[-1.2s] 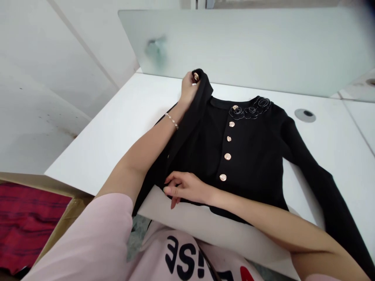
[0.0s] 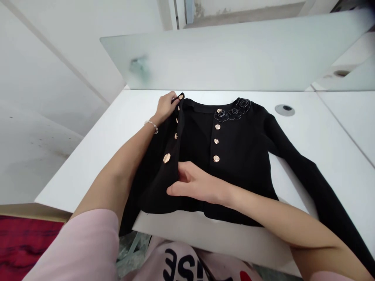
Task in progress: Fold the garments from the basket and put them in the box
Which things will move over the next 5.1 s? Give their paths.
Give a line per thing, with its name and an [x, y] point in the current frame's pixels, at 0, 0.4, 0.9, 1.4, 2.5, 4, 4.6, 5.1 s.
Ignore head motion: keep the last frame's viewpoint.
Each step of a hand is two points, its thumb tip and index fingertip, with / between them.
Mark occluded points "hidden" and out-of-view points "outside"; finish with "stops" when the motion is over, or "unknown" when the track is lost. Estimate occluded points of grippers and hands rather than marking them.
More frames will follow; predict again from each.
black gold-buttoned cardigan: [206, 156] [212, 156] [213, 160] [215, 162] [208, 154] [217, 159] [219, 158] [216, 165]
left hand: [180, 99]/[178, 102] [206, 106]/[205, 105] [207, 116]/[207, 110] [205, 124]/[207, 118] [204, 141]/[214, 130] [209, 137]/[211, 126] [268, 237]/[267, 219] [254, 239]/[257, 246]
right hand: [165, 196]/[170, 185] [192, 196]/[192, 187] [203, 208]/[204, 199] [217, 191]/[220, 187] [185, 194]/[174, 188] [367, 219]/[374, 224] outside outside

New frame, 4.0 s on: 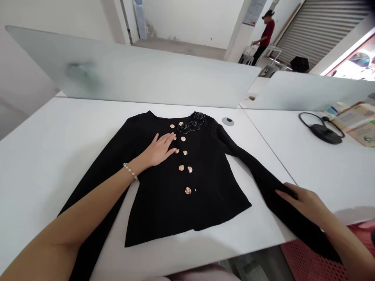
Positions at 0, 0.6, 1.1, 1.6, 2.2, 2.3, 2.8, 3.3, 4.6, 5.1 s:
black gold-buttoned cardigan: [185, 166] [186, 165] [184, 172] [183, 175] [186, 177] stops
left hand: [175, 148]/[176, 136] [233, 225]/[230, 210] [224, 232]/[227, 238] [256, 237]/[244, 189] [202, 220]/[201, 183] [198, 221]/[217, 204] [222, 265]/[197, 243] [142, 193]/[148, 180] [146, 127]/[143, 123] [152, 132]/[145, 125]
right hand: [277, 188]/[280, 190] [301, 157]/[308, 163] [306, 175]/[314, 177] [262, 181]/[260, 180] [228, 137]/[222, 137] [227, 139]/[222, 138] [221, 141]/[219, 139] [230, 140]/[231, 141] [237, 132]/[239, 131] [210, 147]/[208, 138]

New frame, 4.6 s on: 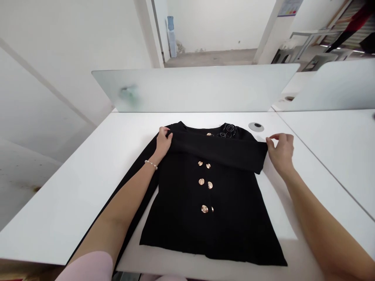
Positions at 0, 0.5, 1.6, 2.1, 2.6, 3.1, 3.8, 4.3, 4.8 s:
black gold-buttoned cardigan: [207, 183] [208, 183] [211, 180] [207, 183] [197, 189] [203, 182] [205, 178] [203, 183] [205, 177]
left hand: [171, 134]/[168, 131] [176, 139]/[170, 132] [127, 178]/[128, 172] [118, 192]/[111, 202] [166, 176]/[165, 161] [179, 177]/[176, 157] [174, 177]/[176, 167] [170, 174]/[174, 169] [181, 187]/[185, 177]
right hand: [267, 139]/[269, 138] [233, 155]/[231, 145] [236, 152]/[236, 144] [185, 189]/[179, 184] [165, 250]/[154, 214] [207, 177]/[208, 167] [195, 218]/[189, 212] [222, 174]/[218, 171] unknown

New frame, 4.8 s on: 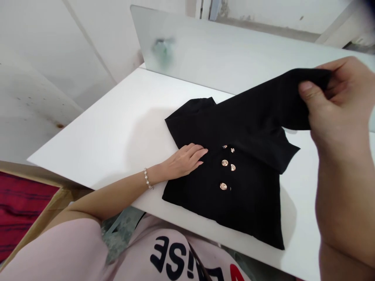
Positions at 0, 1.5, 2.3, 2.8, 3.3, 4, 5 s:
left hand: [202, 162]/[207, 154] [194, 152]/[196, 142] [186, 138]/[192, 138] [193, 148]/[192, 139] [221, 178]/[229, 181] [217, 171]/[221, 169] [225, 176]/[229, 171]

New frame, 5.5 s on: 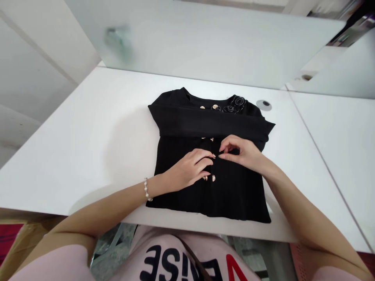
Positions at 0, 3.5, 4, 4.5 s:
black gold-buttoned cardigan: [210, 150] [216, 196] [218, 197] [217, 174]
left hand: [209, 173]/[213, 168] [148, 250]/[164, 239] [193, 208]/[208, 187] [209, 187]/[222, 165]
right hand: [218, 159]/[220, 155] [301, 216]/[304, 205] unknown

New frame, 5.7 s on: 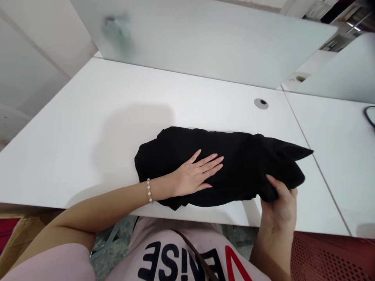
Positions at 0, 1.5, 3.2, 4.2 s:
black gold-buttoned cardigan: [220, 166] [174, 163] [144, 177] hidden
left hand: [211, 184]/[223, 166] [175, 117]/[186, 121] [116, 160]/[115, 148] unknown
right hand: [266, 174]/[274, 166] [170, 194]/[160, 179] [182, 220]/[168, 213] [169, 204]/[166, 194]

